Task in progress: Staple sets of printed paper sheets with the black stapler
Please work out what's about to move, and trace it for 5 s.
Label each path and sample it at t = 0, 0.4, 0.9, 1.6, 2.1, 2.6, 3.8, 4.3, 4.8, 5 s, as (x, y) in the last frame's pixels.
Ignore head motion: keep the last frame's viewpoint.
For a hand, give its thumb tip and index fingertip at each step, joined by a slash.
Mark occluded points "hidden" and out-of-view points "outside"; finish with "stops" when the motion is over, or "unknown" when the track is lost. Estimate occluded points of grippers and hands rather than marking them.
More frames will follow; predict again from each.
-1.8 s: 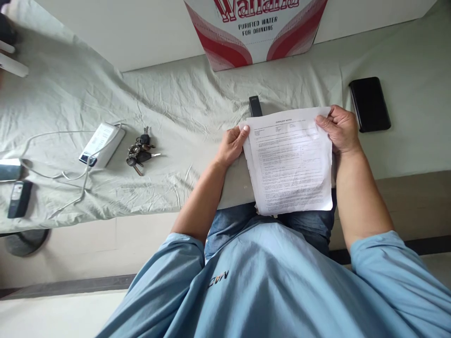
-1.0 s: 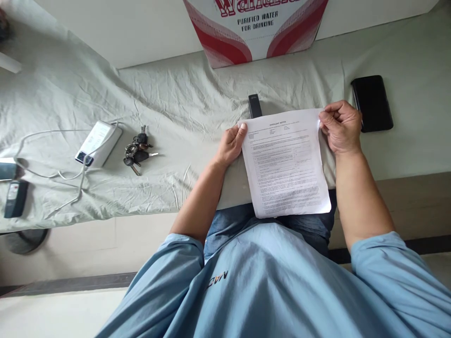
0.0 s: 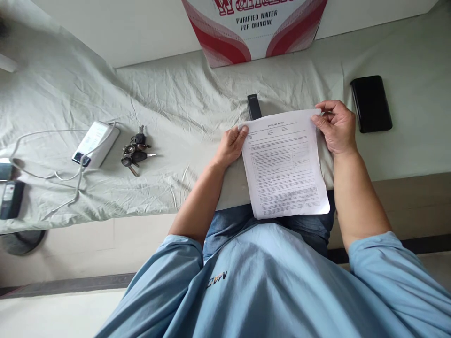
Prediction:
right hand: (309, 116)/(315, 110) (308, 118)/(315, 117) (308, 126)/(317, 125) (304, 126)/(319, 119) (307, 126)/(315, 125) (309, 121)/(315, 120) stops

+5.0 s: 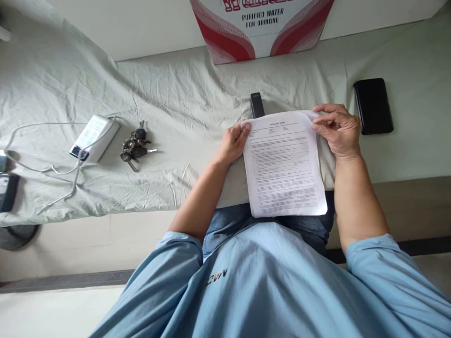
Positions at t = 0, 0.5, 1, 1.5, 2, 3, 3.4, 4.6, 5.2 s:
stack of printed paper sheets: (285, 164) (286, 167) (285, 163) (285, 164) (284, 165) (284, 167) (280, 164) (311, 169) (312, 135)
left hand: (251, 123)/(244, 137) (253, 125)/(248, 139) (258, 128)/(251, 139) (254, 125)/(246, 140) (253, 123)/(246, 139) (257, 125)/(249, 139) (255, 121)/(252, 135) (259, 147)/(259, 141) (255, 129)/(243, 138)
right hand: (306, 125)/(315, 124) (305, 124)/(315, 124) (312, 118)/(316, 120) (313, 121)/(316, 122) (313, 116)/(318, 116) unknown

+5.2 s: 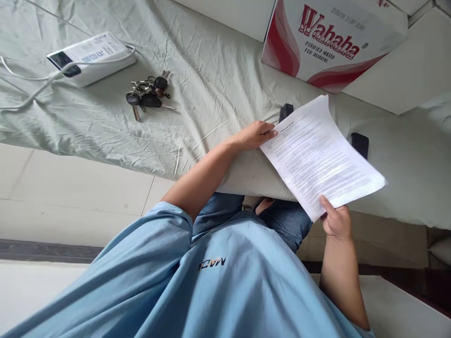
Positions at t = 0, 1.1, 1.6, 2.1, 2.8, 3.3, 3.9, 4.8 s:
stack of printed paper sheets: (321, 158) (317, 177) (316, 178) (334, 190) (299, 157) (297, 156) (300, 153) (299, 159)
left hand: (277, 134)/(264, 137) (268, 131)/(284, 123) (269, 141)/(285, 132) (280, 126)/(278, 135) (290, 126)/(275, 141) (281, 133)/(267, 139) (290, 128)/(278, 140) (289, 132)/(267, 137)
right hand: (318, 195)/(322, 186) (304, 209)/(308, 205) (300, 208)/(302, 205) (304, 223)/(307, 219) (330, 200)/(328, 201) (325, 149)/(335, 144) (323, 155)/(326, 154) (327, 158)/(328, 161)

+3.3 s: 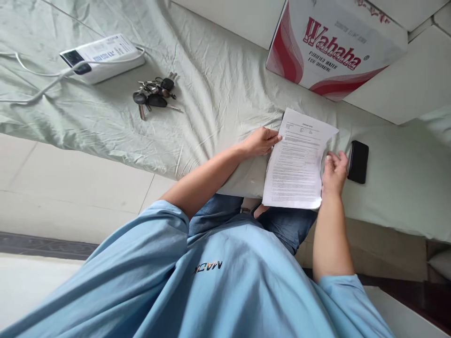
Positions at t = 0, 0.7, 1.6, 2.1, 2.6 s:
left hand: (282, 137)/(268, 143) (291, 133)/(279, 144) (290, 138)/(268, 141) (288, 127)/(268, 140) (292, 134)/(272, 143)
right hand: (325, 155)/(334, 151) (322, 161)/(326, 160) (327, 164)/(328, 167) stops

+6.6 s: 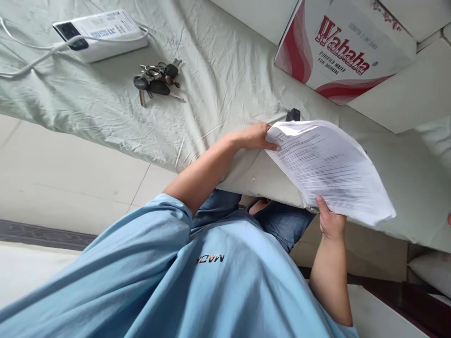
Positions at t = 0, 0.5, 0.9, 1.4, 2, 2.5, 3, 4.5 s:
stack of printed paper sheets: (331, 170) (333, 166) (313, 163) (307, 175) (300, 177) (294, 181) (303, 184) (297, 183)
left hand: (277, 153)/(276, 143) (286, 148)/(278, 148) (288, 149)/(269, 152) (284, 154)/(266, 152) (282, 154)/(267, 153) (282, 157)/(266, 157) (285, 155)/(281, 155) (273, 135)/(281, 133)
right hand: (318, 195)/(326, 187) (317, 193)/(326, 183) (318, 194)/(320, 188) (349, 198)/(342, 196) (346, 203)/(336, 212) (336, 200)/(332, 204) (327, 170)/(328, 178) (317, 169)/(320, 171)

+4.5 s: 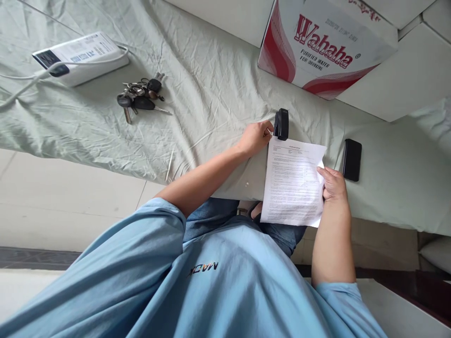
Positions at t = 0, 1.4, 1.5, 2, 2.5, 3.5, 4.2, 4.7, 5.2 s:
stack of printed paper sheets: (294, 182) (301, 198) (303, 189) (290, 172) (292, 172) (288, 172) (288, 173) (287, 175) (287, 177)
left hand: (265, 137)/(272, 135) (271, 129)/(280, 122) (277, 119)/(276, 128) (280, 132)/(262, 134) (282, 127)/(264, 134) (281, 122)/(261, 133) (284, 133)/(259, 135) unknown
right hand: (312, 167)/(316, 168) (325, 186)/(325, 183) (329, 181)/(329, 177) (319, 162)/(321, 165) (326, 161)/(324, 168) (324, 161)/(325, 163) (325, 161)/(326, 163) (323, 161)/(324, 162) (320, 161)/(326, 159)

